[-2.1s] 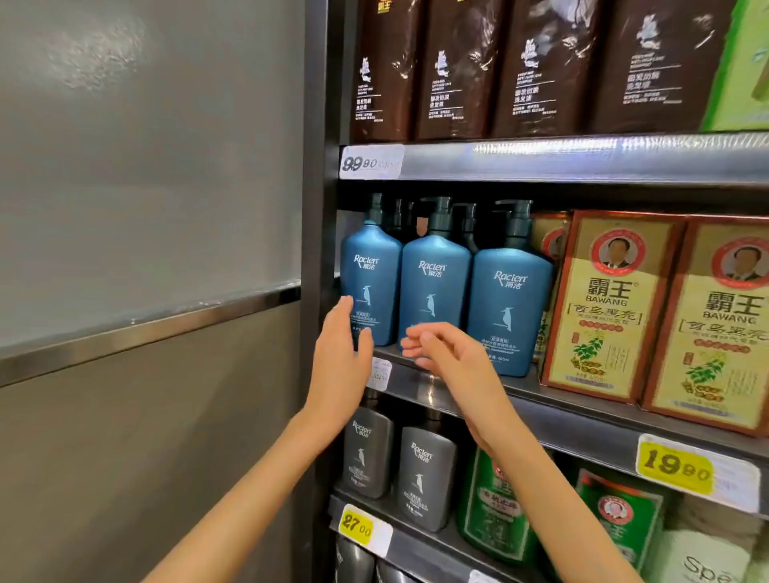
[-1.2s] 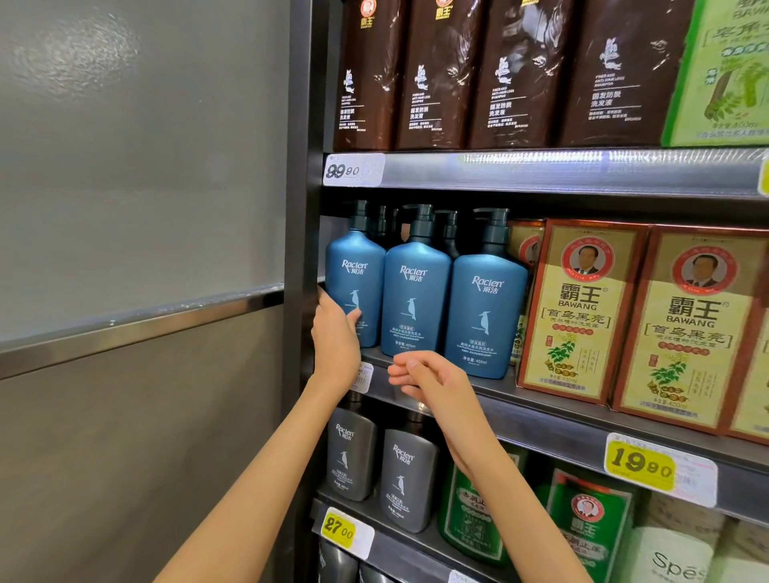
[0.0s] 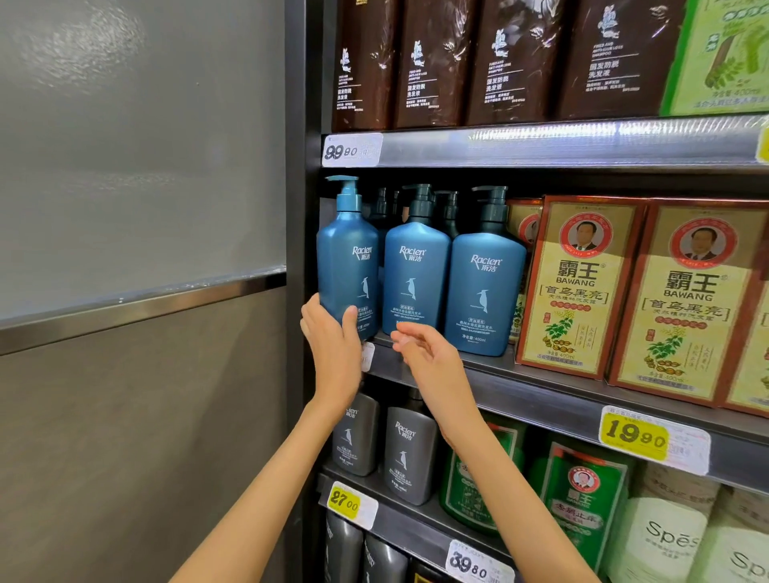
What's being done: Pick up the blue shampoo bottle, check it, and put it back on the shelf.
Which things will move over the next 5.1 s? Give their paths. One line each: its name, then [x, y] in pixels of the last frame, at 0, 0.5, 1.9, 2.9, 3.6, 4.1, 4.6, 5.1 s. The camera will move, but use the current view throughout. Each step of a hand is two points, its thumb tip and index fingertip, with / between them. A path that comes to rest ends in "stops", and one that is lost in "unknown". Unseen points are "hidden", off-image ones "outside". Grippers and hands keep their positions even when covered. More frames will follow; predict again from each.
blue pump shampoo bottle: [348, 274] [364, 371] [360, 426] [357, 494] [339, 516] [352, 407] [359, 284] [362, 281]
left hand: [349, 308]/[325, 295] [342, 409]/[349, 383] [402, 507]/[311, 413] [342, 530]/[356, 469] [333, 499]/[350, 514] [342, 440]/[332, 397] [343, 312]/[336, 279] [386, 338]/[324, 285]
right hand: [398, 336]/[389, 325] [384, 349]/[363, 338] [361, 423]/[375, 398] [352, 535]/[371, 462] [340, 498]/[331, 507] [351, 431]/[358, 406] [354, 298]/[370, 292] [355, 297]/[381, 285]

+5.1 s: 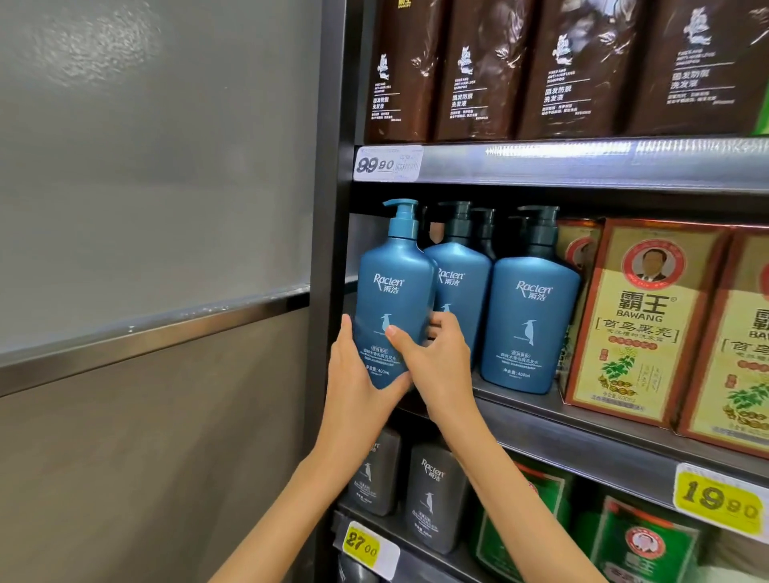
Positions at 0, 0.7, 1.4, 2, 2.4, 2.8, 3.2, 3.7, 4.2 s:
blue pump shampoo bottle: [394, 307] [392, 302] [384, 295] stops
blue pump shampoo bottle: [457, 298] [457, 298] [457, 298] [457, 298] [457, 298] [457, 298] [457, 298] [443, 304] [433, 301]
left hand: [419, 371]/[351, 309] [410, 366]/[353, 304] [394, 343]/[364, 302] [395, 334]/[357, 300] [388, 329]/[346, 293] [393, 326]/[348, 293] [392, 326]/[350, 283] [385, 344]/[369, 304] [375, 346]/[367, 309]
right hand: [385, 324]/[413, 311] [397, 327]/[406, 323] [396, 315]/[416, 301] [409, 321]/[417, 299] [419, 337]/[411, 325] [441, 335]/[431, 322] [454, 313]/[447, 294] [456, 249]/[468, 249] [413, 278]/[437, 252]

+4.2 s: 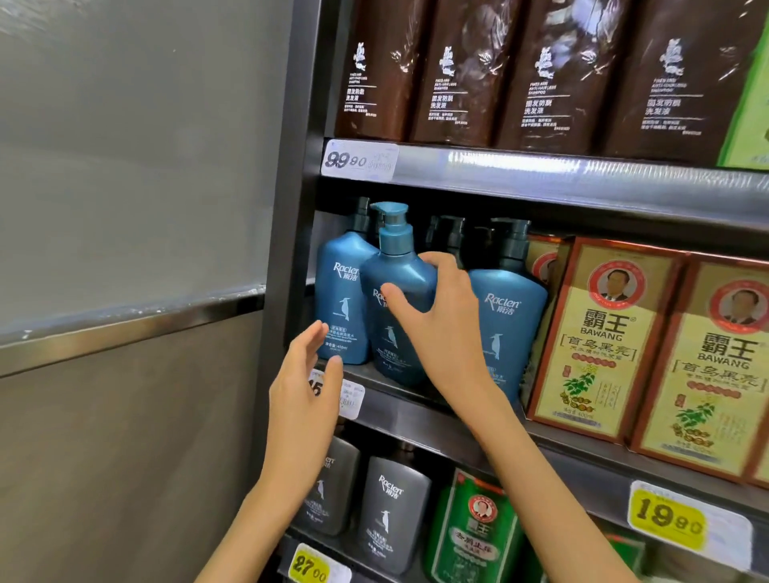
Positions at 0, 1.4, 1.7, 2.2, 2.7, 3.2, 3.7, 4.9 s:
blue pump shampoo bottle: [400, 310] [396, 582] outside outside outside outside outside [402, 375]
left hand: [336, 356]/[330, 316] outside/[399, 569] outside outside/[344, 546] outside outside outside [386, 388]/[386, 370]
right hand: [381, 285]/[408, 258] [403, 518]/[395, 480] [421, 542]/[382, 516] [381, 536]/[411, 508] [394, 550]/[369, 528] outside outside [401, 376]/[413, 365]

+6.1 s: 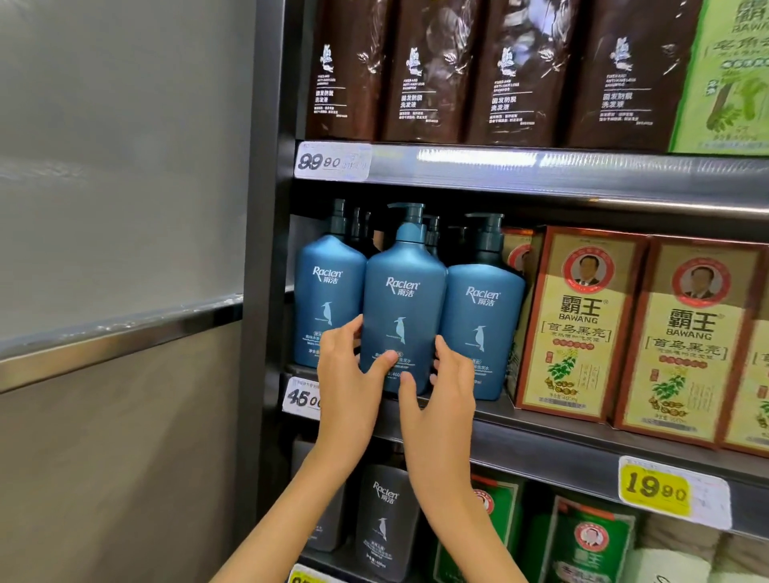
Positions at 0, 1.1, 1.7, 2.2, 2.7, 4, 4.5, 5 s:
blue pump shampoo bottle: [481, 327] [481, 327] [469, 322] [461, 324] [460, 490] [434, 465] [430, 491] [403, 511]
left hand: [391, 349]/[365, 310] [374, 359]/[364, 333] [372, 363]/[366, 337] [407, 387]/[398, 347] [472, 567]/[461, 500] outside/[403, 449] [424, 558]/[424, 504] outside/[390, 509]
right hand: [404, 371]/[432, 330] [489, 291]/[511, 255] [456, 285]/[507, 239] [440, 315]/[481, 265] [465, 439]/[464, 400] [452, 441]/[459, 420] [449, 461]/[428, 445] outside/[410, 525]

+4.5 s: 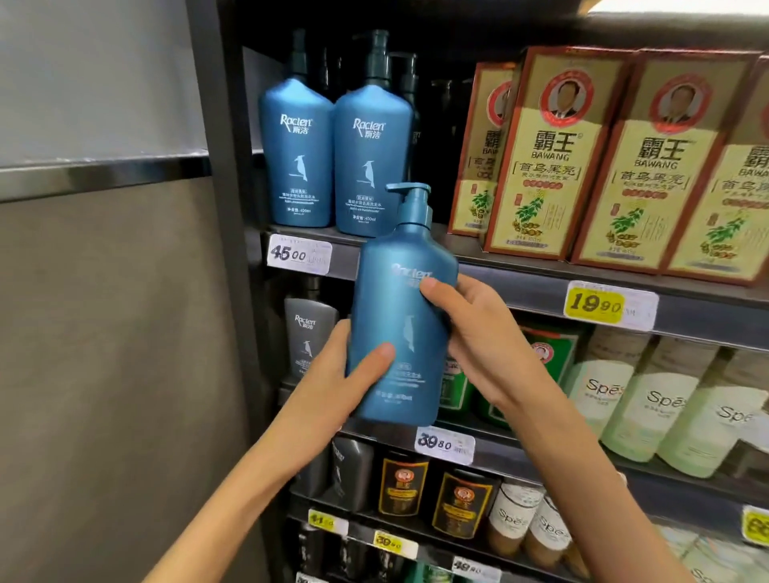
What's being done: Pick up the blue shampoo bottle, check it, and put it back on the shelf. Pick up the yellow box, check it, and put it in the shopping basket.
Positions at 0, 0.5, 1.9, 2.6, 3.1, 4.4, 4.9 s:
blue pump shampoo bottle: [402, 320] [378, 339] [464, 177] [449, 170] [450, 170] [439, 178] [439, 178]
left hand: [389, 347]/[392, 319] [367, 386]/[364, 325] [441, 210]/[429, 174] [419, 219]/[405, 173] [418, 224]/[408, 185] [539, 229]/[499, 179] [534, 236]/[497, 189]
right hand: [413, 282]/[397, 275] [376, 386]/[381, 335] [464, 200]/[472, 187] [445, 219]/[481, 188] [449, 216]/[482, 194] [578, 213]/[581, 193] [580, 225]/[579, 205]

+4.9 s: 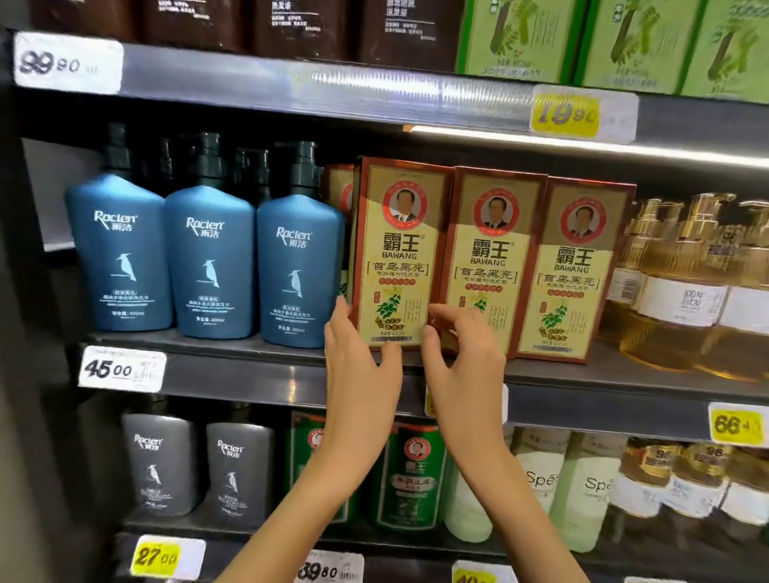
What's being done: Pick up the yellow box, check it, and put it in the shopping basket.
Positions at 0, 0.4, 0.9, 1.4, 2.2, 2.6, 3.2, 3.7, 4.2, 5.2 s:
yellow Bawang box with red edges: [399, 255] [403, 253] [403, 253] [386, 260] outside outside outside outside outside outside
left hand: [388, 334]/[349, 285] [414, 347]/[382, 296] [409, 319]/[356, 302] [411, 328]/[362, 314] outside outside outside outside outside outside
right hand: [428, 322]/[426, 302] [441, 328]/[435, 309] [458, 336]/[452, 318] [483, 366]/[483, 333] outside outside outside outside outside outside

